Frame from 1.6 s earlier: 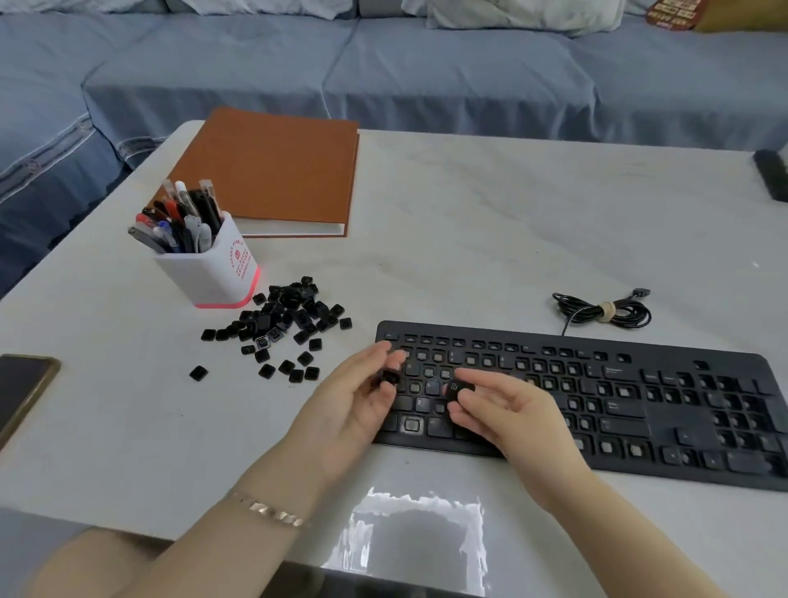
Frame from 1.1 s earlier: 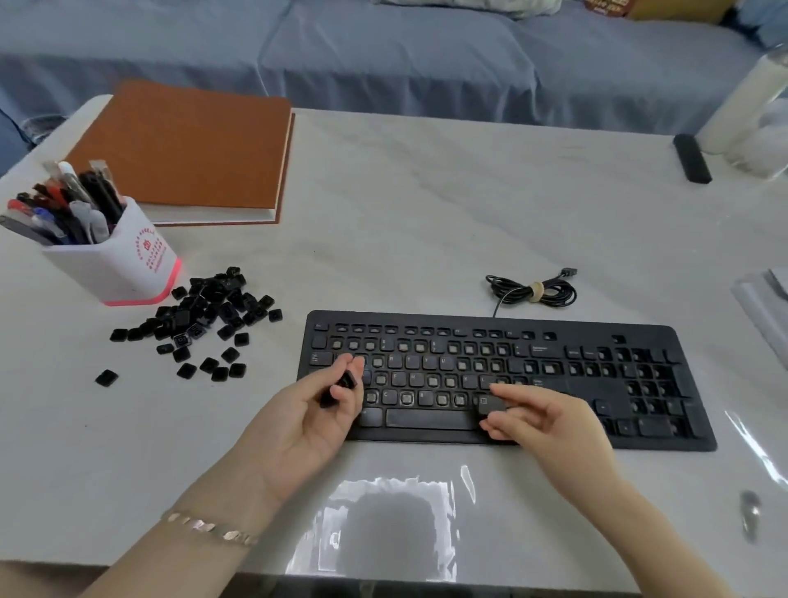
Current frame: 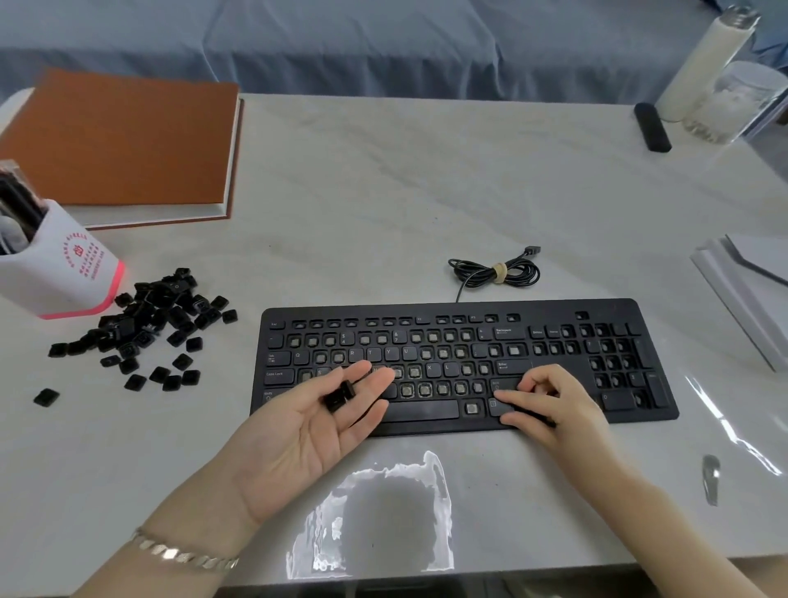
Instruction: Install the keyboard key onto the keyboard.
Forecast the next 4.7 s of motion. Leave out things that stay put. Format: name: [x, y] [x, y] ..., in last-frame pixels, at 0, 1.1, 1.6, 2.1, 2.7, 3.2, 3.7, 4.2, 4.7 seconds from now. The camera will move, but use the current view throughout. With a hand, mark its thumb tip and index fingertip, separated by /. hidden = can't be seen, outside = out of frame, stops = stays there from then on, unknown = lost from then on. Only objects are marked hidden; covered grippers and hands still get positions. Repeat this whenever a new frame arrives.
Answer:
black keycap: [345, 391] [376, 404] [365, 390] [372, 391] [416, 383] [444, 387] [515, 390] [554, 387] [557, 378]
left hand: [348, 374]/[379, 361] [386, 388]/[414, 378] [375, 378]/[404, 372] [376, 380]/[417, 383] [364, 375]/[371, 379] [384, 388]/[393, 385] [389, 410]/[408, 396] [413, 405]/[430, 392] [424, 406]/[434, 387]
right hand: [503, 419]/[494, 395] [502, 414]/[498, 397] [457, 370]/[439, 357] [374, 401]/[360, 371] [402, 397]/[402, 356] [426, 397]/[423, 373] [494, 398]/[501, 368] [521, 404]/[533, 370] [530, 387]/[544, 368]

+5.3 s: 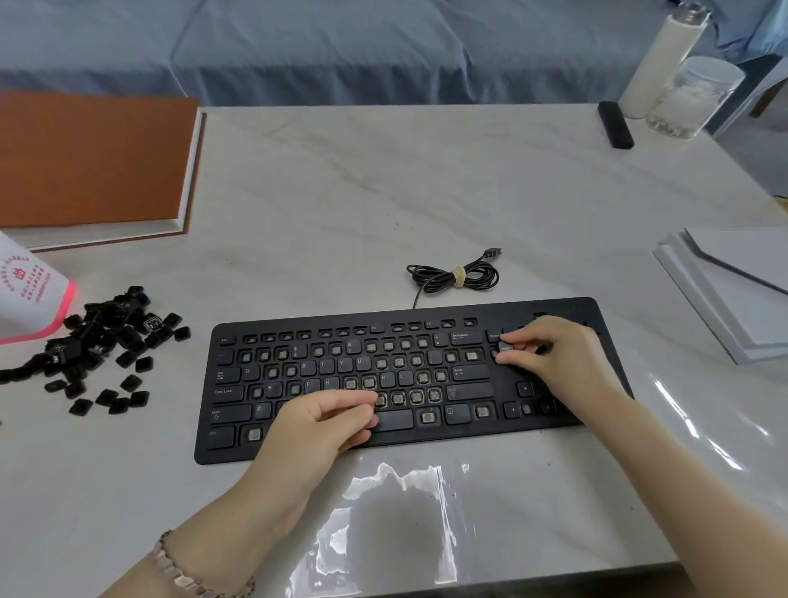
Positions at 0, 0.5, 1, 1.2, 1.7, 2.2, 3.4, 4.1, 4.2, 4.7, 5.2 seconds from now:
black keycap: hidden hidden [373, 382] [365, 387] [352, 410] [329, 413] [235, 419] [259, 413] stops
left hand: [368, 411]/[380, 398] [370, 410]/[382, 391] [379, 399]/[380, 357] [374, 400]/[373, 365] [363, 416]/[371, 403] [343, 417]/[348, 407] [248, 424]/[245, 401] [287, 415]/[283, 398] [287, 412]/[284, 395] [293, 411]/[290, 392] [295, 411]/[290, 394]
right hand: [492, 357]/[493, 340] [488, 362]/[489, 344] [488, 358]/[492, 343] [489, 357]/[490, 342] [503, 358]/[502, 345] [501, 356]/[493, 345] [350, 357]/[363, 313] [358, 361]/[372, 328] stops

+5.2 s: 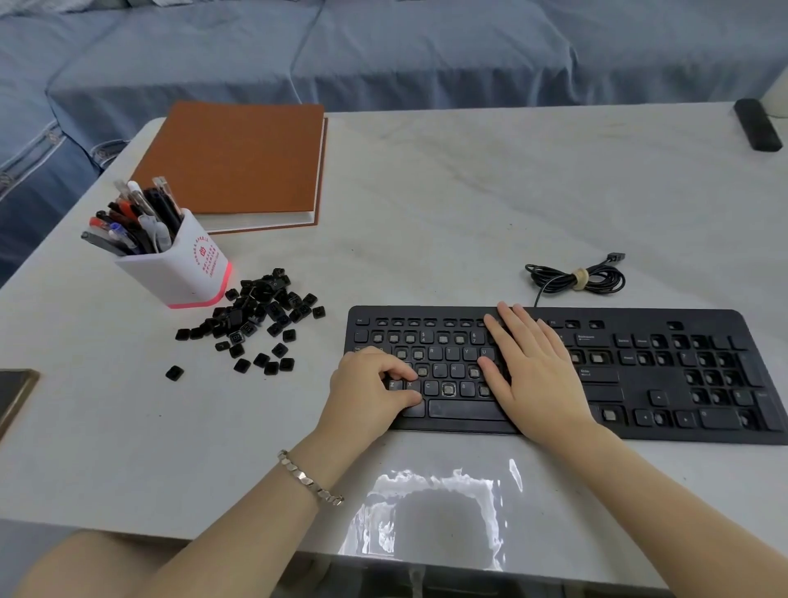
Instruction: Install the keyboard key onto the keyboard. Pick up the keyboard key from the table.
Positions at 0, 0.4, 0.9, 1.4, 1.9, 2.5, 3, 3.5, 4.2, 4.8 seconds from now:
black keycap: hidden hidden hidden hidden hidden hidden [258, 381] [306, 358] [353, 357] [388, 343]
left hand: [424, 391]/[423, 374] [423, 389]/[424, 377] [422, 381]/[411, 371] [397, 378]/[413, 372] [297, 377]/[280, 359] [226, 368]/[233, 370] [243, 385]/[242, 347] [271, 385]/[261, 368] [245, 359]/[262, 347] [325, 363]/[341, 349]
right hand: [483, 352]/[490, 320] [483, 351]/[490, 319] [483, 352]/[491, 319] [483, 348]/[491, 325] [405, 349]/[397, 330] [276, 371]/[260, 356] [242, 396]/[241, 368] [306, 354]/[298, 350] [358, 357]/[339, 349] [386, 349]/[376, 325]

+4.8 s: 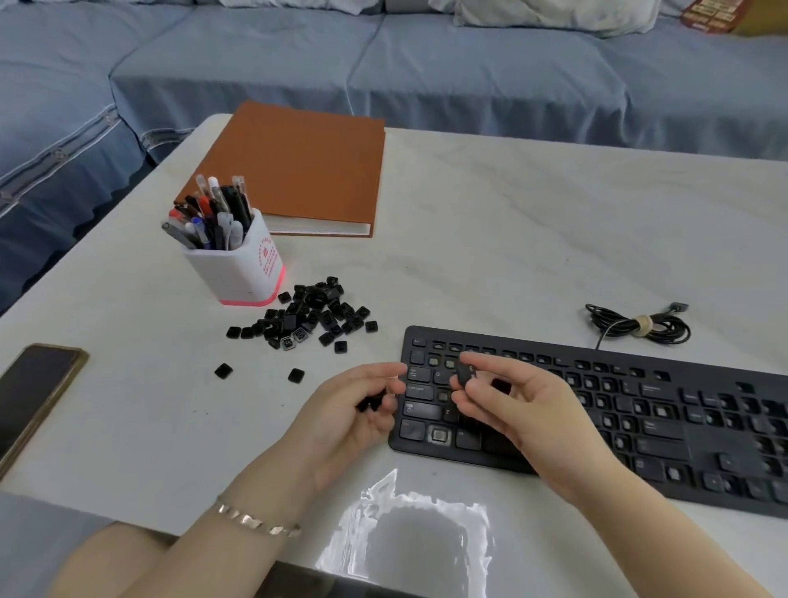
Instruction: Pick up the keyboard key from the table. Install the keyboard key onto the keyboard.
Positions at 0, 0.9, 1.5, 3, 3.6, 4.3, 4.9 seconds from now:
black keycap: [464, 374] [488, 405] [509, 386] [468, 365] hidden hidden hidden
black keycap: hidden hidden hidden hidden [571, 426] [787, 409] [764, 407]
left hand: [388, 384]/[407, 372] [486, 406]/[488, 419] [413, 413]/[435, 395] [404, 393]/[415, 388] [571, 417]/[571, 422] [575, 425]/[585, 429] [566, 437]/[583, 426]
right hand: [461, 379]/[453, 354] [488, 414]/[485, 393] [496, 391]/[506, 376] [469, 378]/[462, 365] [556, 433]/[543, 406] [779, 410]/[771, 393] [760, 410]/[755, 400]

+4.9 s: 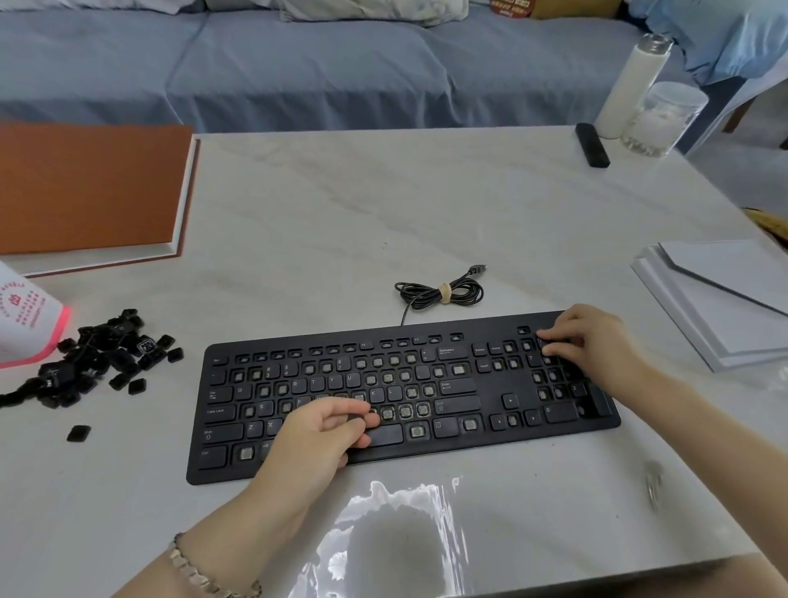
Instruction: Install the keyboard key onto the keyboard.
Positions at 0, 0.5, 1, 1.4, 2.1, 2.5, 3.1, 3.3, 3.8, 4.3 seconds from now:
black keycap: hidden hidden [441, 369] [380, 384] [404, 407] [324, 413] [285, 402] stops
left hand: [360, 419]/[372, 405] [366, 409]/[374, 400] [322, 420]/[331, 410] [305, 431]/[317, 420] [271, 437]/[280, 419] [210, 452]/[214, 435] [201, 467]/[202, 443] [199, 470]/[197, 444] [202, 465]/[196, 437] [203, 455]/[196, 427]
right hand: [541, 345]/[537, 338] [552, 368]/[542, 336] [434, 373]/[430, 337] [374, 400]/[372, 327] [401, 420]/[396, 402] [313, 426]/[301, 402] [279, 407]/[270, 391] [280, 405]/[274, 390] [285, 403]/[276, 391] [279, 408]/[272, 393]

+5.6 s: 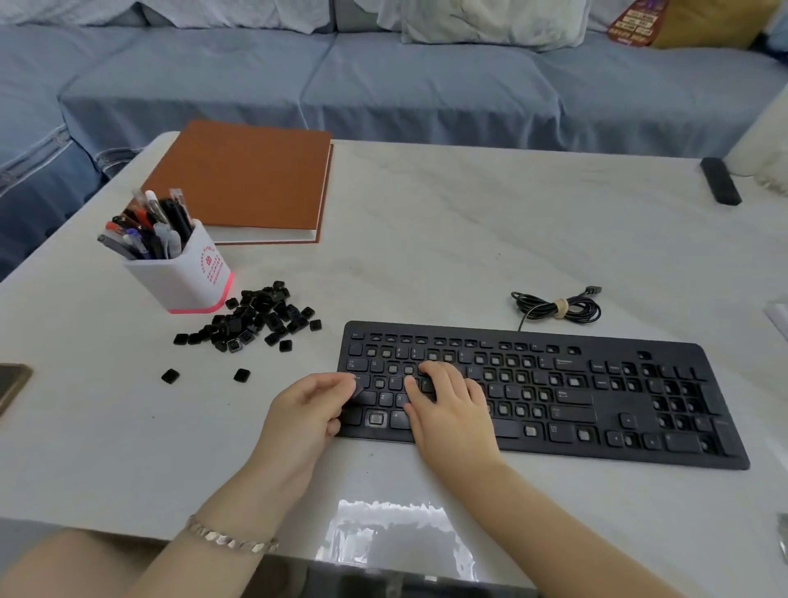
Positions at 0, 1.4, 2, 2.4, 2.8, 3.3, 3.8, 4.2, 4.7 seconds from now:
black keycap: [357, 387] [468, 386] [463, 387] [463, 385] hidden hidden hidden hidden hidden
black keycap: hidden hidden [374, 390] [364, 396] [358, 393] [376, 374] [387, 368] stops
left hand: [351, 380]/[357, 379] [360, 410]/[367, 388] [382, 405]/[385, 374] [371, 404]/[373, 376] [363, 398]/[368, 374] [386, 378]/[385, 364] [391, 372]/[397, 359] [392, 367]/[399, 352] [396, 366]/[397, 354]
right hand: [410, 398]/[408, 389] [459, 392]/[460, 379] [455, 390]/[455, 376] [462, 411]/[469, 396] [463, 394]/[465, 388] [482, 351]/[494, 330] stops

